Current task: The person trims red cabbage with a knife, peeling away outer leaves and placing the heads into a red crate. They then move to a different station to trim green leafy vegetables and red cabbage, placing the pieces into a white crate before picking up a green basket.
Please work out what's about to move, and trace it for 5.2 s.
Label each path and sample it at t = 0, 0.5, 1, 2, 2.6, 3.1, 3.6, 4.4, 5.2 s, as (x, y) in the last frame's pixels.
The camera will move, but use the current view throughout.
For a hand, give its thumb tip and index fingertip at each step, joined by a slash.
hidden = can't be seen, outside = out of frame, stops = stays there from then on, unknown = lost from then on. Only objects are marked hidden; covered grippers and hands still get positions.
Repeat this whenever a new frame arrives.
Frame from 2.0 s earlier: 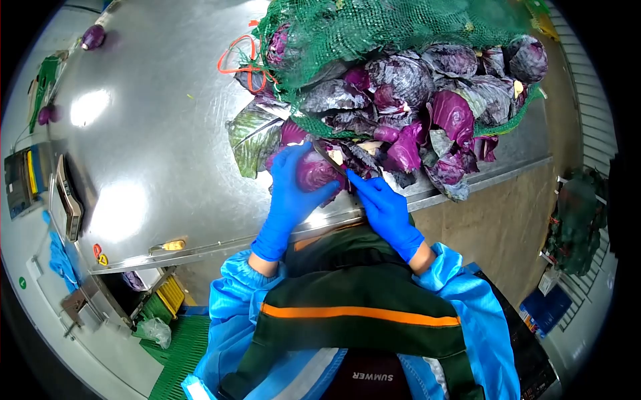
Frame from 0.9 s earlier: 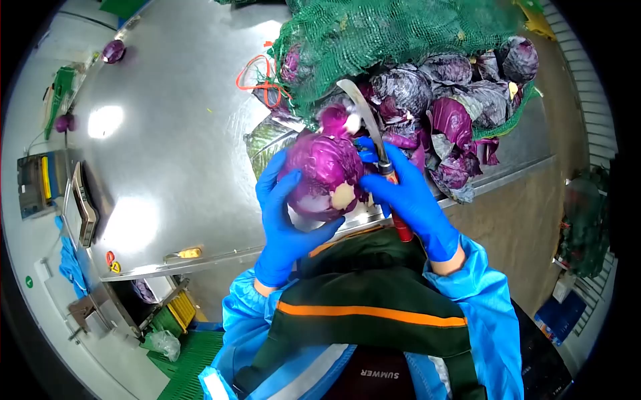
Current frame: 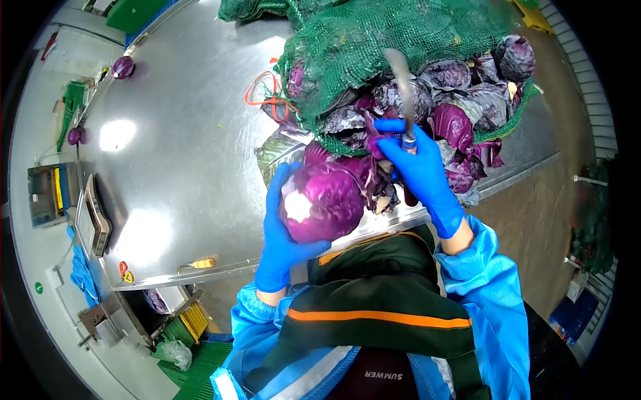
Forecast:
curved knife with red handle: (409, 135) (373, 180) (407, 154) (358, 144) (355, 196) (361, 195) (401, 163) (338, 195) (367, 158)
red cabbage head: (322, 203) (328, 220) (280, 187) (302, 171) (287, 161) (293, 163) (296, 164) (274, 163) (278, 166)
left hand: (332, 241)/(285, 166) (328, 261)/(320, 187) (265, 209)/(276, 169) (266, 190)/(311, 163) (247, 188)/(303, 153) (254, 189)/(307, 153) (256, 187)/(302, 153) (238, 198)/(290, 154) (242, 199)/(288, 154)
right hand: (377, 155)/(377, 131) (368, 203)/(345, 175) (391, 167)/(380, 152) (330, 169)/(323, 133) (369, 205)/(353, 182) (370, 202)/(356, 181) (386, 167)/(387, 140) (346, 216)/(344, 196) (345, 179)/(346, 143)

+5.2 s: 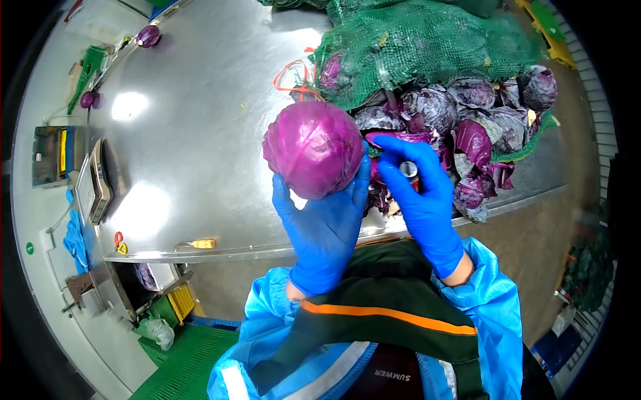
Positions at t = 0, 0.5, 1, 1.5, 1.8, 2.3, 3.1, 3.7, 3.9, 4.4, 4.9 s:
curved knife with red handle: (404, 155) (393, 166) (393, 166) (424, 137) (383, 148) (414, 164) (384, 186) (406, 189) (387, 198) (410, 159) (452, 171)
red cabbage head: (314, 149) (310, 154) (315, 155) (316, 161) (311, 160) (299, 159) (322, 196) (382, 183) (376, 186) (380, 201) (399, 222)
left hand: (274, 175)/(322, 140) (277, 184)/(315, 144) (281, 182)/(324, 149) (281, 179)/(325, 146) (277, 186)/(325, 152) (273, 172)/(326, 149) (316, 194)/(303, 167) (378, 213)/(362, 163) (375, 212)/(352, 164) (373, 221)/(362, 179) (375, 252)/(360, 188)
right hand: (379, 172)/(386, 137) (369, 161)/(374, 149) (364, 167)/(369, 148) (390, 144)/(395, 137) (348, 173)/(359, 159) (393, 174)/(389, 173) (382, 179)/(369, 178) (409, 216)/(410, 191) (400, 221)/(395, 199) (401, 175)/(400, 158) (432, 172)/(433, 163)

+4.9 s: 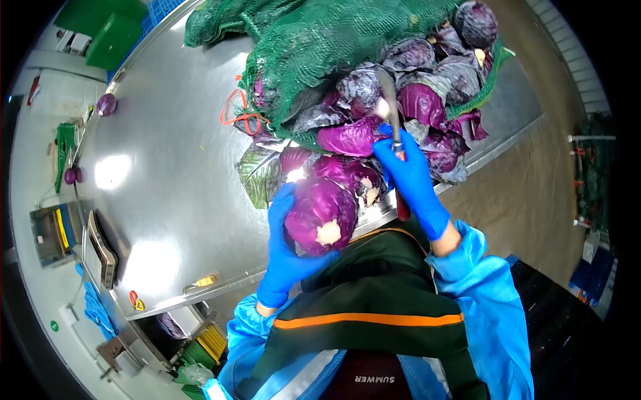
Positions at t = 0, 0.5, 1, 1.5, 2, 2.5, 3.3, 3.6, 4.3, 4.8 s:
curved knife with red handle: (397, 142) (391, 204) (405, 204) (399, 212) (387, 212) (372, 168) (445, 119) (482, 135) (463, 185) (411, 166)
red cabbage head: (320, 215) (291, 188) (340, 208) (317, 199) (318, 207) (315, 186) (114, 165) stops
red cabbage head: (365, 90) (365, 90) (365, 90) (365, 90) (365, 90) (365, 90) (365, 90) (365, 90) (380, 148) (328, 171)
left hand: (338, 248)/(297, 192) (358, 244)/(344, 181) (347, 272)/(315, 169) (347, 253)/(313, 179) (343, 258)/(324, 213) (308, 203)/(290, 165) (397, 103)/(392, 68) (432, 106)/(434, 74) (395, 183)/(356, 96) (340, 193)/(308, 144)
right hand: (373, 152)/(376, 141) (377, 225)/(374, 200) (402, 212)/(395, 186) (383, 215)/(393, 170) (382, 221)/(378, 194) (362, 177)/(371, 138) (439, 121)/(444, 102) (468, 128)/(469, 121) (447, 179)/(434, 159) (402, 184)/(405, 155)

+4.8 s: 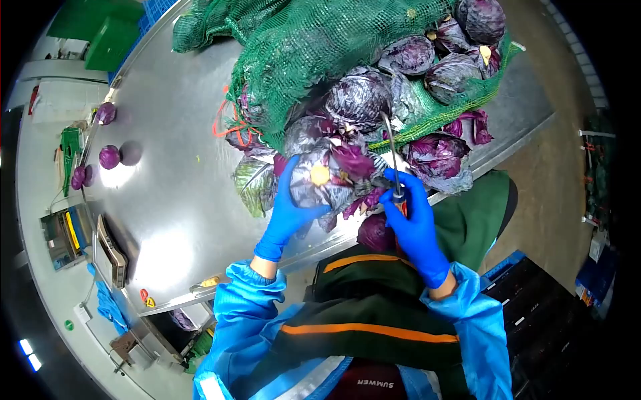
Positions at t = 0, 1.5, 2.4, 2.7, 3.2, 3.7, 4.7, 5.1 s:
curved knife with red handle: (398, 185) (362, 177) (341, 198) (331, 169) (332, 158) (364, 133) (341, 186) (344, 185)
red cabbage head: (320, 180) (303, 182) (320, 199) (321, 197) (326, 189) (320, 199) stops
grey-purple outer cabbage leaf: hidden hidden (265, 187) (258, 190) (207, 170) stops
left hand: (328, 209)/(296, 159) (301, 193)/(280, 158) (327, 223)/(297, 184) (300, 201)/(284, 179) (344, 205)/(306, 167) (328, 222)/(296, 182) (303, 206)/(297, 179) (271, 182)/(268, 169)
right hand: (388, 204)/(392, 174) (365, 194)/(369, 189) (332, 209)/(332, 185) (337, 185)/(333, 163) (343, 175)/(344, 157) (332, 156)/(341, 148) (328, 208)/(336, 176) (333, 206)/(338, 175)

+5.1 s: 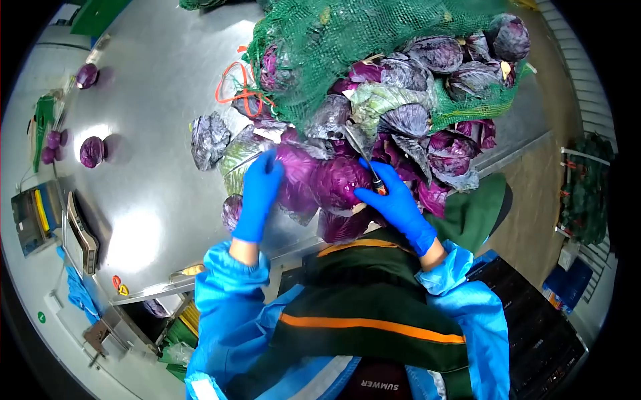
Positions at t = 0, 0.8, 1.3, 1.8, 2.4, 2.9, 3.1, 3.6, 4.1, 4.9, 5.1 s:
curved knife with red handle: (371, 172) (347, 171) (378, 133) (398, 175) (386, 180) (362, 189) (413, 132) (369, 150) (390, 137) (334, 175) (341, 165)
red cabbage head: (343, 184) (336, 166) (333, 176) (353, 193) (320, 180) (320, 186) (320, 193) (304, 161) (288, 177) (320, 173) (319, 168)
left hand: (282, 161)/(280, 146) (355, 187)/(322, 139) (342, 203)/(316, 148) (357, 217)/(352, 170) (330, 200)/(295, 163) (339, 213)/(291, 160) (327, 228)/(283, 169) (260, 196)/(285, 158) (313, 220)/(259, 144) (338, 194)/(300, 149) (339, 188)/(298, 148)
right hand: (357, 193)/(364, 161) (370, 192)/(357, 170) (366, 148)/(370, 135) (373, 188)/(370, 154) (358, 188)/(363, 169) (363, 184)/(369, 164) (394, 138)/(392, 143) (344, 161)/(338, 134) (359, 153)/(362, 139) (356, 203)/(345, 179) (356, 171)/(350, 146)

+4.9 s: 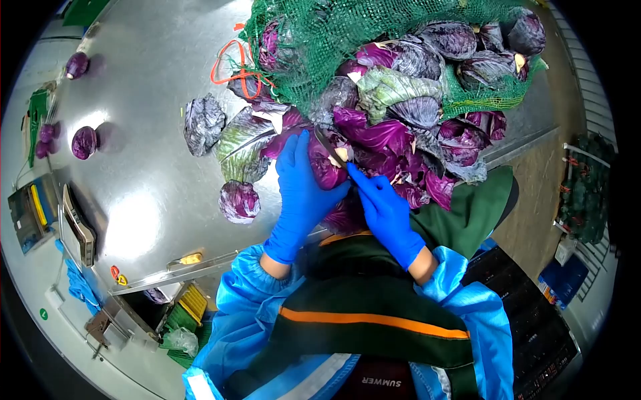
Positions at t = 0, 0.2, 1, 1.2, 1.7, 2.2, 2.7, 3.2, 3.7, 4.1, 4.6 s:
curved knife with red handle: (340, 162) (348, 152) (396, 160) (390, 166) (401, 163) (380, 167) (393, 165) (368, 184) (418, 131) (395, 125) (437, 138)
red cabbage head: (324, 160) (324, 154) (343, 169) (351, 181) (356, 180) (331, 183) (321, 193) (319, 191) (331, 198) (326, 193) (283, 169)
left hand: (343, 182)/(304, 134) (345, 176)/(301, 133) (354, 199)/(313, 140) (327, 177)/(327, 151) (320, 188)/(322, 157) (314, 198)/(316, 172) (341, 231)/(286, 154) (346, 229)/(283, 141) (341, 238)/(299, 146) (334, 235)/(301, 148) (279, 199)/(256, 155)
right hand: (362, 193)/(352, 167) (364, 159)/(358, 132) (376, 186)/(372, 134) (377, 197)/(367, 145) (369, 200)/(375, 140) (360, 202)/(366, 148) (362, 181)/(374, 121) (355, 198)/(353, 149) (390, 139)/(389, 135) (361, 144)/(364, 131) (402, 137)/(422, 103)

